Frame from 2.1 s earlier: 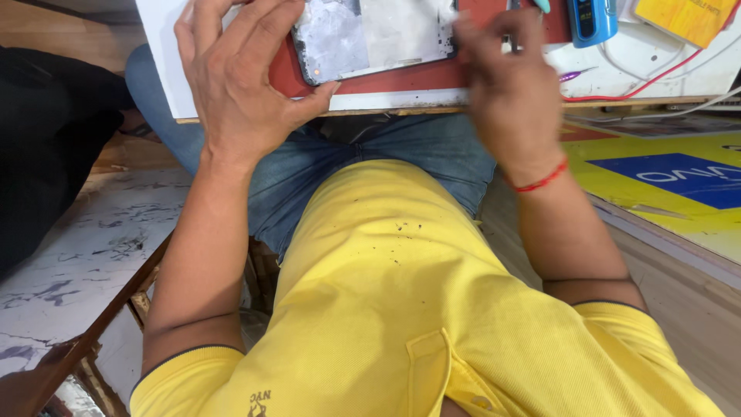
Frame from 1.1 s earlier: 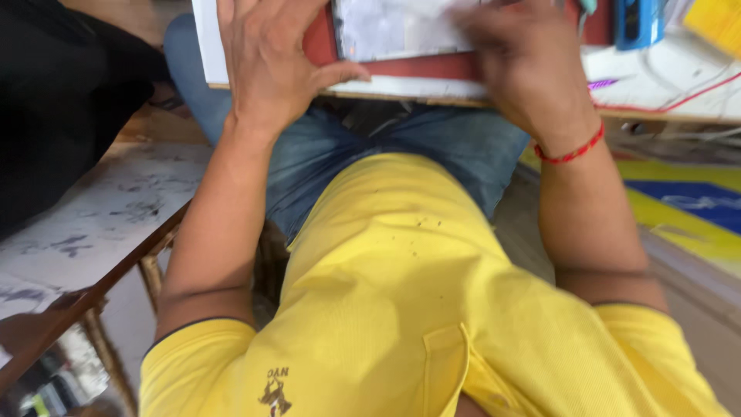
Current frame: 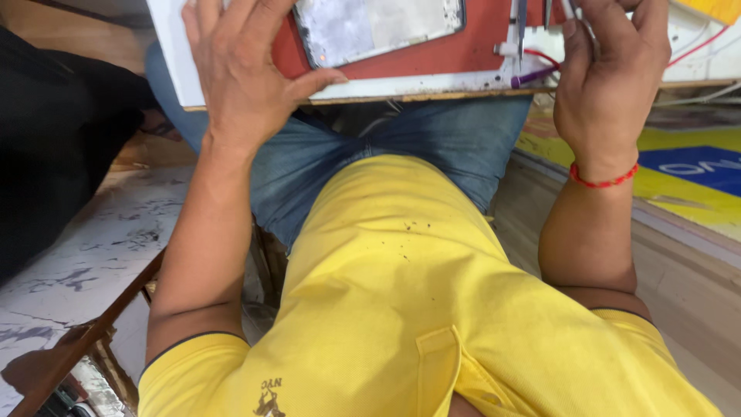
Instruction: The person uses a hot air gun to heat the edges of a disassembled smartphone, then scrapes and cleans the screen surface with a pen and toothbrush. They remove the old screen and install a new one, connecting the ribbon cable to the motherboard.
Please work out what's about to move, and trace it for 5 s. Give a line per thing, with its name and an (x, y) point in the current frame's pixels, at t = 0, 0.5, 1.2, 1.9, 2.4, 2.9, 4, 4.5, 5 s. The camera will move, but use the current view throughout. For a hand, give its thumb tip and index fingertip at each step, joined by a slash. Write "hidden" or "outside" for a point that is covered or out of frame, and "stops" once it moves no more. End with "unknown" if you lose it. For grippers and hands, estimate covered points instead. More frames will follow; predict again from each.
disassembled smartphone body: (380, 19) (384, 7) (418, 4) (425, 4) (406, 12) outside outside stops
white and purple toothbrush: (572, 16) outside stops
left hand: (337, 80)/outside (335, 78)/outside (328, 95)/outside (322, 85)/outside (305, 69)/outside (306, 63)/outside unknown

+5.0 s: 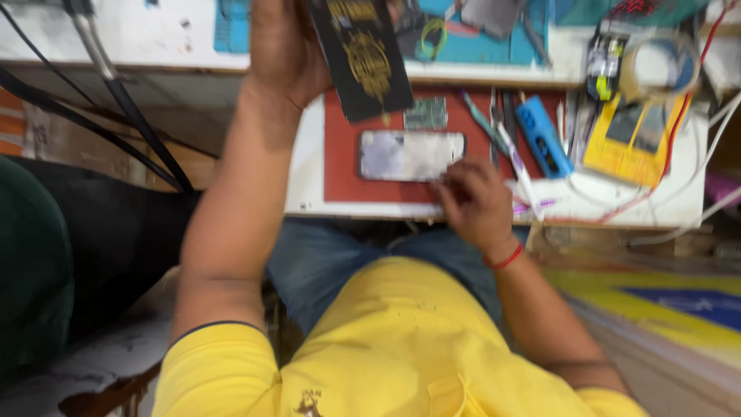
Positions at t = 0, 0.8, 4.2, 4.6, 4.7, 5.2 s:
black replacement screen with gold print and green backing: (361, 49) (435, 231) (517, 150) (510, 153) stops
left hand: outside (431, 184)/(454, 196) unknown
right hand: (437, 181)/(450, 175) (458, 233)/(419, 230) (530, 176)/(539, 132) (525, 180)/(528, 140) stops

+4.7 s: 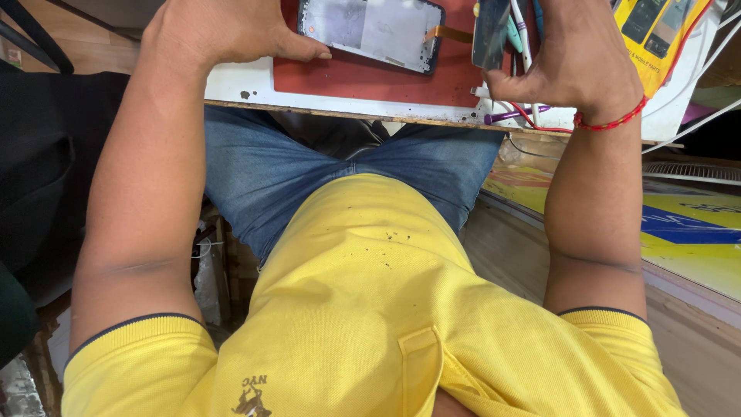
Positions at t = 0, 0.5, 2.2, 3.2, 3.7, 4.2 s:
disassembled smartphone body: (369, 29) (369, 29) (395, 26) hidden hidden hidden
black replacement screen with gold print and green backing: (490, 30) (489, 31) (496, 30) (465, 16) (482, 16) (521, 20)
left hand: (323, 60)/(301, 7) (325, 56)/(298, 14) outside unknown
right hand: (502, 65)/(519, 10) (500, 70)/(519, 10) (508, 63)/(526, 10) (468, 50)/(481, 11) (495, 27)/outside (496, 64)/outside

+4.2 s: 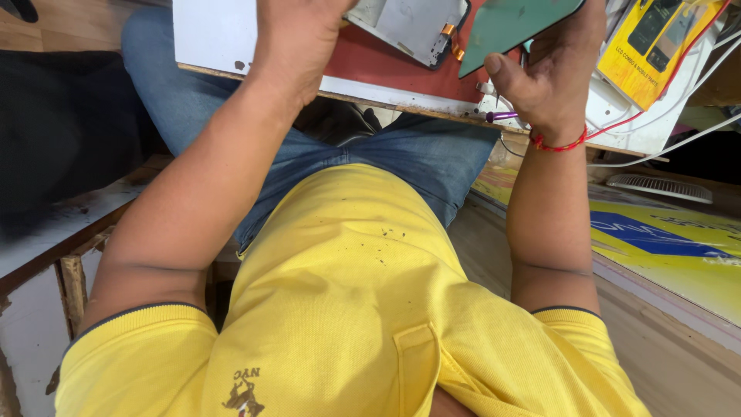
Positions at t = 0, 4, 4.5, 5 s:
black replacement screen with gold print and green backing: (519, 17) outside (531, 1) (450, 2)
right hand: (491, 59)/outside (509, 29)/outside (483, 36)/outside (432, 34)/outside

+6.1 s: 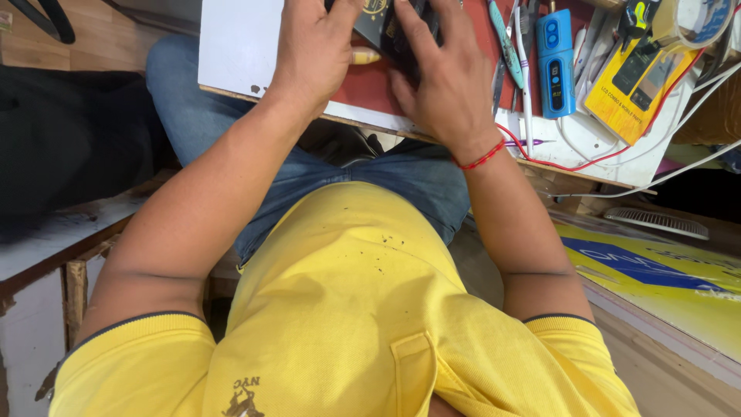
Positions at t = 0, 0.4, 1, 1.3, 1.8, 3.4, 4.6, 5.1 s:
disassembled smartphone body: (388, 23) (464, 7) (418, 67) (384, 59) (378, 52) (381, 117) (406, 106) (408, 106)
black replacement screen with gold print and green backing: (384, 17) (474, 2) hidden hidden hidden hidden hidden hidden
right hand: (395, 71)/(402, 1) (462, 9)/outside (467, 28)/(432, 25) (458, 73)/(447, 50) (426, 82)/(439, 67) (411, 120)/(418, 109) (406, 93)/(456, 45) (401, 132)/(457, 55)

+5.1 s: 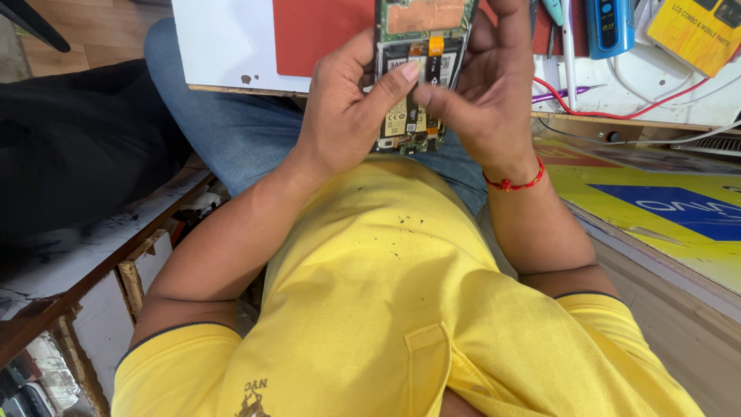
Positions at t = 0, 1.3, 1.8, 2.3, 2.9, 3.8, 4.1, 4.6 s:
disassembled smartphone body: (419, 60) (403, 33) (421, 55) (432, 62) (406, 52) (439, 76) stops
left hand: (410, 65)/(422, 44) (394, 41)/(404, 24) (411, 69)/(415, 51) (415, 82)/(420, 63) (394, 60)/(406, 50) (421, 93)/(423, 80) (424, 92)/(425, 83) (427, 93)/(418, 87)
right hand: (413, 93)/outside (408, 94)/(426, 69) (421, 65)/outside (422, 62)/outside (393, 98)/(432, 20) (432, 75)/(460, 43) (444, 74)/(467, 42) (442, 71)/(467, 39)

